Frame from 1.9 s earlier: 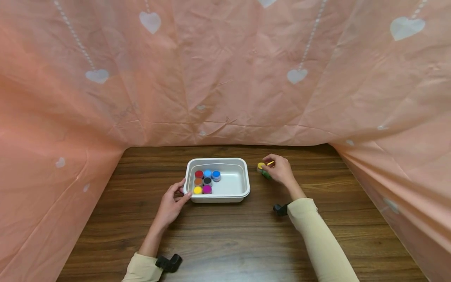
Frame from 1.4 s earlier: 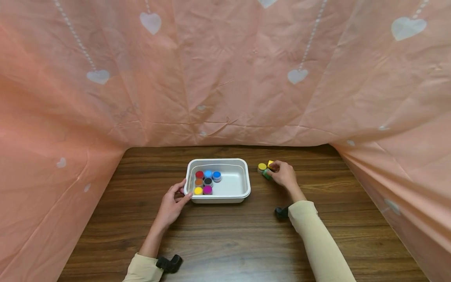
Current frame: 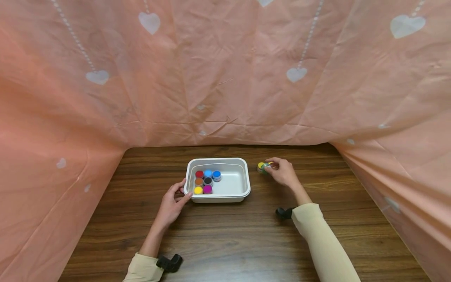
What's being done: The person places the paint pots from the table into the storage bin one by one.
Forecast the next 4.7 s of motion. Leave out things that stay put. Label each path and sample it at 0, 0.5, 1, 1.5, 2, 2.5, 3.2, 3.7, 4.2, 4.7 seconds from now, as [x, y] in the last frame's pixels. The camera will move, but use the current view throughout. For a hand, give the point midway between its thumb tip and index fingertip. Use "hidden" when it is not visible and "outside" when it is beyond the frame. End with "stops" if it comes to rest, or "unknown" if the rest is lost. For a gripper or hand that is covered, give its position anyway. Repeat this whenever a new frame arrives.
green paint pot: [266, 166] [258, 164] [250, 161] [238, 164] [228, 167] [221, 171] [218, 177] [218, 179] stops
right hand: [269, 164] [261, 161] [253, 158] [241, 162] [231, 166] [222, 171] [221, 177] [220, 180] stops

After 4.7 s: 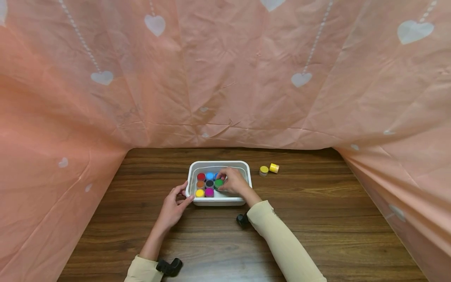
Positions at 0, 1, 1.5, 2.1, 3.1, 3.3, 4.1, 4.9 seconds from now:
mustard yellow paint pot: [264, 170] [264, 170] [264, 170] [264, 170] [263, 174] [262, 174] [259, 167] [249, 164]
right hand: [221, 186] [223, 184] [241, 167] [267, 165] [263, 173] [263, 174] [262, 166] [250, 164]

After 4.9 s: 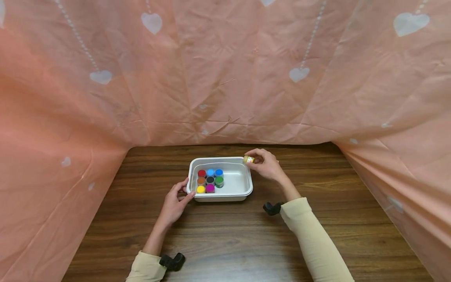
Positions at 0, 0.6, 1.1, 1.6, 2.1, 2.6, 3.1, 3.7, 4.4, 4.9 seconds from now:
mustard yellow paint pot: [249, 160] [237, 162] [232, 168] [225, 173] [219, 179] [219, 183] [219, 187] stops
right hand: [250, 160] [238, 163] [233, 168] [227, 174] [222, 180] [222, 185] [223, 188] stops

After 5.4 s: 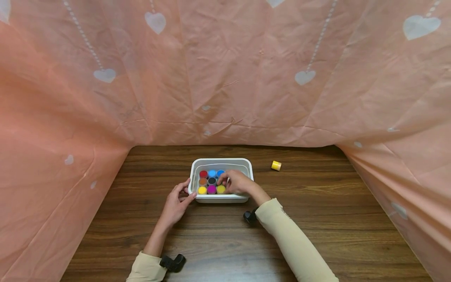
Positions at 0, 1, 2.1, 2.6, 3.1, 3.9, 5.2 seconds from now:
bright yellow paint pot: [276, 165] [276, 165] [276, 165] [276, 164] [268, 159] [246, 157] [231, 168]
right hand: [226, 190] [273, 155] [280, 165] [280, 163] [271, 158] [249, 157] [233, 168]

